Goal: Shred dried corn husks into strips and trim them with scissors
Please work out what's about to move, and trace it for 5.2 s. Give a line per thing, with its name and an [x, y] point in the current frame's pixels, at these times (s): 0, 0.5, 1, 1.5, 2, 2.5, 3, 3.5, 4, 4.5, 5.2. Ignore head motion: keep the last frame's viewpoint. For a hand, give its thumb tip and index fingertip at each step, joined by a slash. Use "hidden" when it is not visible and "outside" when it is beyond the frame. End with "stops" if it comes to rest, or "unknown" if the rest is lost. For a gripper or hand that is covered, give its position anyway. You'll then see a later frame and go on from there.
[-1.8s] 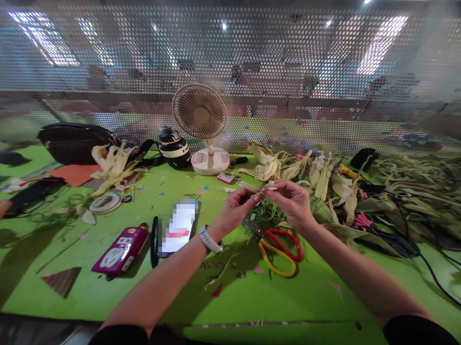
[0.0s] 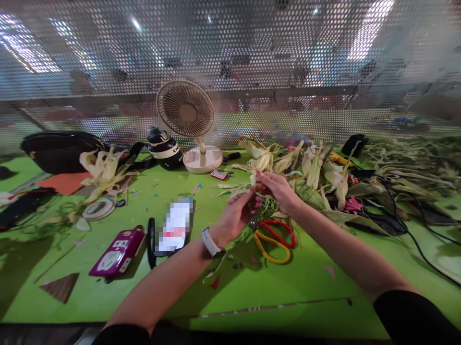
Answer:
small knotted corn husk piece: [254, 184] [244, 183] [250, 184] [251, 183] [247, 182] [247, 183] [254, 184] [250, 190] [251, 188] stops
left hand: [253, 189]/[255, 191] [246, 184]/[245, 190] [251, 187]/[250, 201] [248, 187]/[249, 188] [243, 186]/[247, 183] [250, 188]/[249, 185] [255, 193]/[250, 190] [248, 190]/[249, 188] [255, 193]/[252, 188] [253, 192]/[253, 188] [253, 191]/[253, 192]
right hand: [258, 172]/[259, 185] [250, 188]/[253, 193] [253, 186]/[250, 187] [255, 182]/[261, 182] [255, 184]/[258, 182] [255, 185]/[255, 182] [258, 184]/[257, 188] [259, 183]/[255, 177] [254, 188]/[256, 184] [254, 185]/[257, 185] [255, 184]/[257, 176]

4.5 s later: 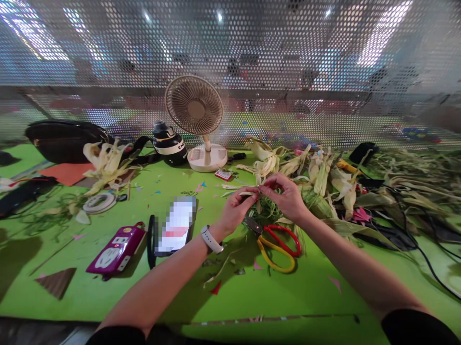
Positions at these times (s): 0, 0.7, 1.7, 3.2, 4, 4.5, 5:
small knotted corn husk piece: [257, 192] [258, 188] [257, 188] [259, 192] [258, 192] [252, 207] [252, 209]
left hand: [261, 196]/[260, 192] [261, 195]/[260, 196] [259, 193]/[260, 196] [263, 199]/[263, 196] [261, 195]/[261, 197] [253, 207]/[257, 210] [255, 212]/[257, 217]
right hand: [261, 188]/[264, 188] [263, 187]/[265, 179] [260, 189]/[260, 189] [261, 188]/[261, 189] [261, 188]/[262, 191] [253, 197]/[254, 204] [256, 205]/[253, 206]

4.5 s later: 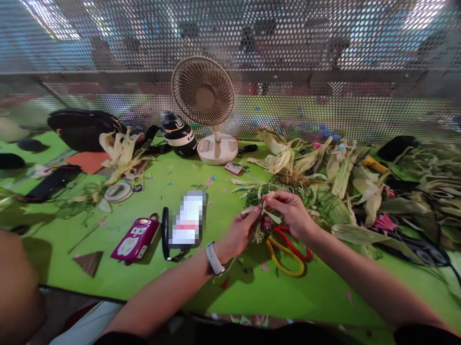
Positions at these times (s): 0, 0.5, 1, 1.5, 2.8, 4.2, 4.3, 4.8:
small knotted corn husk piece: [264, 209] [264, 210] [262, 215] [261, 222] [258, 204] [258, 211] stops
bunch of thin pale husk strips: [246, 184] [246, 184] [246, 184] [246, 184] [246, 184] [246, 184] [248, 183] [314, 141]
left hand: [265, 210]/[269, 212] [267, 215]/[268, 220] [266, 220]/[266, 218] [268, 225]/[267, 217] [259, 213]/[254, 209] [259, 217]/[258, 215] stops
right hand: [265, 199]/[266, 205] [267, 207]/[264, 207] [262, 210]/[257, 213] [261, 212]/[255, 215] [322, 165]/[311, 168] [269, 187]/[263, 184] [265, 187]/[258, 184] [310, 147]/[310, 147]

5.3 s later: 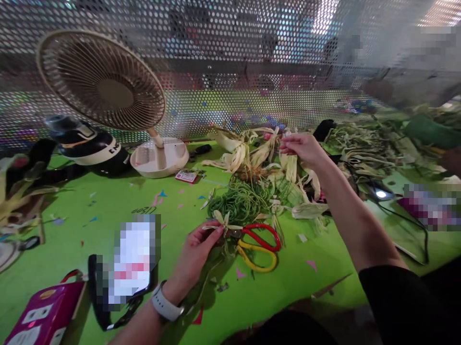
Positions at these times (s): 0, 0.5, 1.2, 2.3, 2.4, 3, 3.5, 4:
wide pale corn husk: [309, 210] [307, 213] [262, 204] [234, 251] stops
left hand: [224, 229]/[222, 225] [225, 227]/[220, 218] [252, 205]/[251, 204] [232, 234]/[234, 232] [231, 234]/[233, 232] [233, 236]/[234, 231] [235, 238]/[236, 239] [238, 245]/[244, 243]
right hand: [283, 145]/[281, 143] [303, 205]/[305, 206] [260, 193]/[257, 184] [235, 241]/[245, 240] [234, 240]/[244, 240] [236, 240]/[244, 244] [236, 248]/[243, 249] [236, 256]/[244, 253]

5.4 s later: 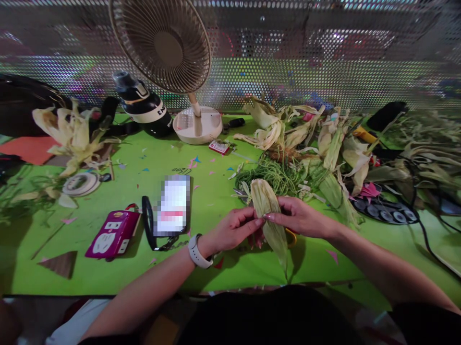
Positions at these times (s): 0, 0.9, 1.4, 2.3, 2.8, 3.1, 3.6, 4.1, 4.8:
wide pale corn husk: [270, 217] [275, 221] [296, 213] [325, 169] stops
long narrow corn husk strip: hidden hidden [262, 247] [264, 193] [276, 206] [275, 218] [272, 218] [283, 220] [271, 200]
left hand: [265, 222]/[265, 228] [259, 219]/[256, 225] [249, 204]/[250, 208] [261, 211]/[262, 209] [269, 220]/[266, 224] [269, 226]/[269, 229] [270, 227]/[270, 230] [271, 235]/[273, 243] [262, 219]/[258, 226]
right hand: [267, 218]/[261, 219] [272, 237]/[272, 242] [299, 223]/[300, 234] [272, 201]/[269, 205] [267, 211]/[269, 211] [270, 197]/[273, 204] [266, 203]/[270, 208] [346, 141]/[338, 145] [291, 181]/[288, 183]

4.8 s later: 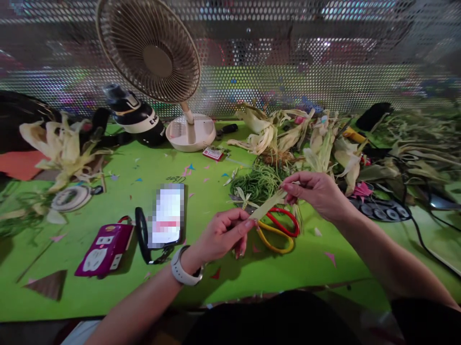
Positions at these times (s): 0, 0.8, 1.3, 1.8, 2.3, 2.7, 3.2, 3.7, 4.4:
scissors with red and yellow handles: [273, 225] [271, 226] [282, 226] [326, 253] [299, 228] [298, 225] [294, 225] [296, 199] [306, 196]
long narrow corn husk strip: [266, 206] [240, 212] [225, 201] [213, 195] [230, 191] [233, 191] [244, 196] [243, 191] [247, 197]
left hand: [257, 225]/[254, 233] [245, 205]/[246, 206] [229, 193]/[230, 193] [220, 187]/[222, 189] [230, 197]/[233, 202] [234, 198]/[236, 204] [243, 203]/[243, 209] [246, 195]/[247, 201] [250, 204]/[248, 204]
right hand: [284, 186]/[282, 188] [289, 237]/[279, 224] [293, 230]/[289, 224] [357, 293]/[329, 259] [296, 251]/[293, 228] [296, 247]/[292, 225] [286, 238]/[296, 228] [287, 207]/[297, 207] [251, 194]/[249, 197]

